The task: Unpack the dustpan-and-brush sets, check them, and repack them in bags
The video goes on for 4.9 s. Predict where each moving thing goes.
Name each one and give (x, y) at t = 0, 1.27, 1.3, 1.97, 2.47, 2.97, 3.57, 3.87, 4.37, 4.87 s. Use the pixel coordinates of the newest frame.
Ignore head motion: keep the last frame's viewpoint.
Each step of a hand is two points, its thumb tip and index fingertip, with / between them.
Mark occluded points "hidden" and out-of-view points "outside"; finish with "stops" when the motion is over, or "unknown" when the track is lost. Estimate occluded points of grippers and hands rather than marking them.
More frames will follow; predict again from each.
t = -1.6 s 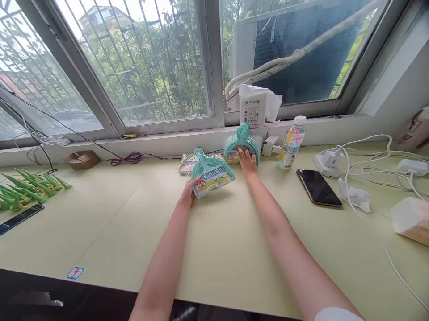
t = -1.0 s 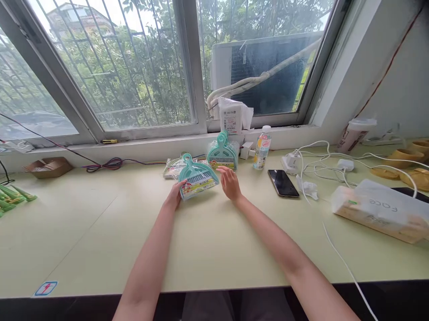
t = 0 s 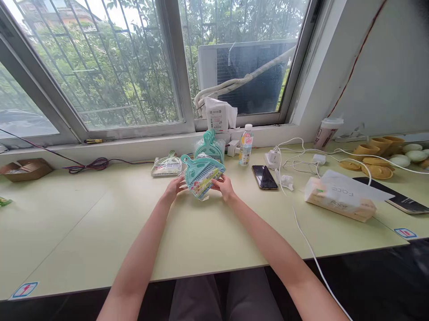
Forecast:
teal dustpan: (203, 174) (194, 179) (194, 180) (216, 191) (191, 192) (192, 194) (225, 190) (224, 190) (222, 187) (204, 187)
teal hand brush: (202, 172) (193, 179) (194, 179) (215, 187) (232, 188) (233, 195) (225, 190) (223, 188) (222, 186) (203, 186)
colorful paper label: (206, 183) (233, 173) (248, 175) (248, 175) (248, 175) (248, 175) (248, 175) (248, 175) (248, 175) (252, 174)
clear plastic bag: (203, 177) (143, 185) stops
left hand: (186, 175)/(189, 177) (180, 173)/(185, 171) (180, 173)/(185, 171) (208, 178)/(212, 175) (178, 180)/(181, 183) (180, 184)/(177, 188) (210, 192)/(208, 182) (204, 191)/(207, 187) (203, 191)/(207, 191) (183, 182)/(183, 173)
right hand: (211, 179)/(213, 175) (232, 170)/(227, 178) (235, 169)/(228, 178) (221, 174)/(220, 181) (239, 172)/(237, 180) (229, 187)/(232, 186) (218, 186)/(219, 184) (215, 189)/(214, 187) (214, 188)/(214, 186) (233, 174)/(234, 169)

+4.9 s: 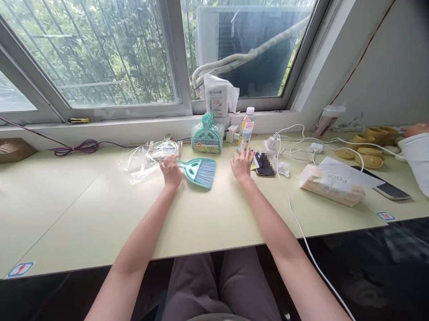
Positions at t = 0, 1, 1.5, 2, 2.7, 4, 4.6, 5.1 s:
teal dustpan: (200, 172) (203, 177) (201, 177) (198, 170) (197, 162) (208, 164) (199, 166) (200, 169)
teal hand brush: (199, 171) (201, 176) (200, 176) (198, 171) (196, 161) (206, 163) (197, 165) (199, 169)
colorful paper label: (251, 160) (225, 166) (226, 168) (192, 165) (200, 166) (210, 167) (203, 168) (204, 169)
clear plastic bag: (140, 163) (140, 163) (140, 163) (140, 163) (140, 163) (139, 175) (157, 158) (158, 156)
left hand: (178, 166)/(178, 158) (195, 173)/(193, 165) (195, 168)/(190, 166) (191, 161)/(194, 163) (196, 165)/(190, 157) (163, 170)/(158, 166) (164, 169)/(171, 156) (166, 171)/(174, 156)
right hand: (230, 160)/(231, 155) (231, 171)/(236, 162) (235, 176)/(236, 169) (212, 169)/(209, 168) (214, 160)/(219, 160) (211, 168)/(215, 165) (205, 169)/(207, 165) (206, 172)/(208, 166)

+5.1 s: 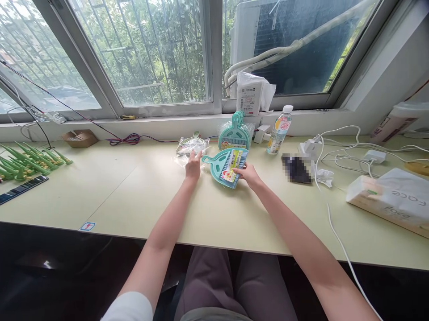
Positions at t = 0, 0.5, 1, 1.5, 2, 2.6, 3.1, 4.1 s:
teal dustpan: (227, 167) (233, 164) (235, 155) (239, 155) (241, 152) (245, 151) (247, 149) (224, 152)
teal hand brush: (225, 166) (232, 163) (233, 154) (238, 154) (239, 152) (244, 151) (245, 149) (223, 151)
colorful paper label: (233, 166) (239, 166) (242, 160) (243, 163) (244, 160) (247, 160) (250, 157) (227, 158)
clear plastic bag: (191, 150) (200, 150) (218, 143) (232, 149) (236, 147) (240, 146) (244, 147) (225, 153)
left hand: (193, 165)/(202, 152) (205, 162)/(209, 148) (211, 150)/(207, 146) (232, 158)/(235, 157) (231, 162)/(225, 155) (232, 158)/(233, 155) (244, 167)/(249, 164) (214, 161)/(217, 157)
right hand: (232, 170)/(235, 164) (233, 169)/(239, 165) (236, 162)/(241, 160) (240, 163)/(245, 161) (240, 161)/(246, 158) (243, 159)/(251, 157) (245, 158)/(252, 155) (246, 163)/(242, 161)

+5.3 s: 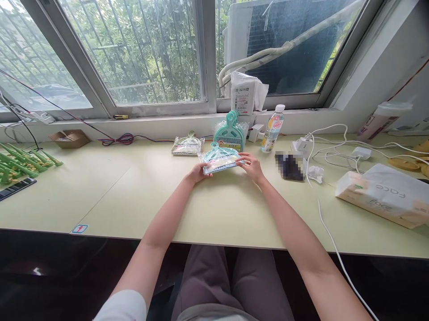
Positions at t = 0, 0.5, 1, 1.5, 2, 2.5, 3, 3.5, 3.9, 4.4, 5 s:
teal dustpan: (221, 159) (225, 160) (228, 155) (193, 149) (184, 144) stops
teal hand brush: (221, 158) (224, 158) (228, 153) (194, 148) (184, 143) stops
colorful paper label: (221, 163) (227, 166) (228, 161) (193, 154) (183, 148) stops
clear plastic bag: (221, 159) (225, 160) (228, 155) (194, 150) (184, 144) stops
teal dustpan: (229, 135) (229, 135) (229, 135) (229, 135) (229, 135) (229, 135) (231, 140) (230, 165) (223, 157) (218, 149) (228, 158)
teal hand brush: (229, 134) (229, 134) (229, 134) (229, 134) (229, 134) (229, 134) (231, 139) (228, 162) (222, 155) (217, 148) (228, 157)
colorful paper label: (231, 144) (231, 144) (231, 144) (231, 144) (231, 144) (231, 144) (231, 151) (234, 175) (232, 166) (255, 158) (262, 164)
clear plastic bag: (229, 135) (229, 135) (229, 135) (229, 135) (229, 135) (229, 135) (231, 140) (229, 168) (223, 157) (218, 149) (229, 159)
left hand: (209, 165)/(214, 162) (218, 172)/(220, 163) (216, 162)/(216, 160) (175, 160)/(167, 160) (177, 162)/(173, 158) (181, 161)/(180, 157) (181, 159)/(182, 156) (219, 165)/(222, 165) (211, 159)/(214, 159) (209, 154)/(212, 154) (220, 160)/(222, 155)
right hand: (236, 162)/(238, 160) (241, 161)/(244, 154) (239, 164)/(240, 160) (204, 158)/(207, 153) (197, 148)/(199, 144) (231, 140)/(238, 137) (248, 143)/(247, 145) (254, 150)/(256, 152) (237, 167)/(236, 170) (258, 156)/(253, 167) (249, 158)/(246, 163)

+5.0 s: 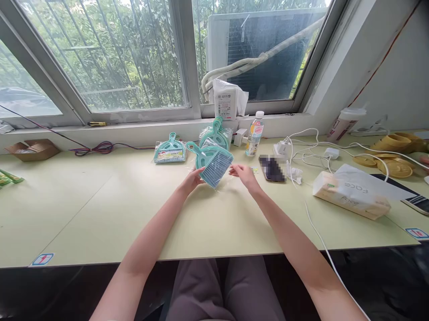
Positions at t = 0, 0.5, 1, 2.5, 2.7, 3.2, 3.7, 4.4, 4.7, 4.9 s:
teal dustpan: (214, 165) (215, 166) (223, 170) (206, 196) (207, 195) (216, 207) (216, 178) (221, 190) (202, 185) (196, 188)
teal hand brush: (213, 164) (214, 165) (221, 170) (205, 194) (206, 193) (215, 205) (214, 176) (218, 186) (239, 181) (232, 190)
clear plastic bag: (214, 166) (215, 169) (152, 177) (142, 186) stops
left hand: (206, 168)/(207, 163) (196, 161)/(206, 164) (132, 165)/(133, 163) (199, 183)/(206, 175) (201, 182)/(206, 174) (206, 184)/(210, 177) (202, 166)/(208, 168) (215, 168)/(218, 174) (197, 168)/(198, 174) (191, 172)/(191, 176)
right hand: (233, 164)/(231, 169) (226, 172)/(227, 169) (236, 173)/(235, 168) (211, 153)/(208, 147) (206, 160)/(204, 157) (213, 185)/(215, 184) (233, 165)/(234, 169) (225, 165)/(225, 175) (237, 157)/(238, 169) (233, 168)/(234, 176)

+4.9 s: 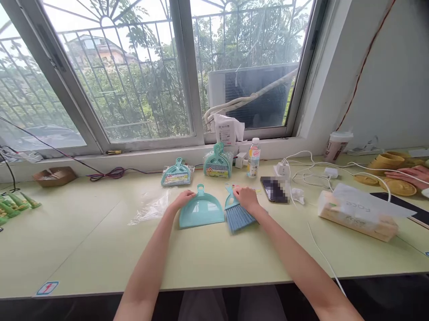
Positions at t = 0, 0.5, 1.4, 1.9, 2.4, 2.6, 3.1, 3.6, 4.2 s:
teal dustpan: (201, 210) (199, 211) (199, 211) (199, 211) (199, 211) (199, 211) (203, 208) (208, 208) (240, 215)
left hand: (197, 194)/(197, 198) (192, 190)/(195, 192) (191, 193)/(195, 193) (191, 194)/(195, 194) (194, 193)/(196, 194) (198, 196)/(196, 196) (195, 195)/(194, 197) (196, 196)/(195, 200) (215, 202)/(219, 197)
right hand: (236, 190)/(238, 198) (240, 186)/(240, 186) (247, 187)/(245, 183) (245, 188)/(243, 186) (243, 188)/(241, 189) (238, 194)/(237, 195) (228, 205)/(232, 203) (236, 200)/(235, 194) (229, 203)/(229, 198)

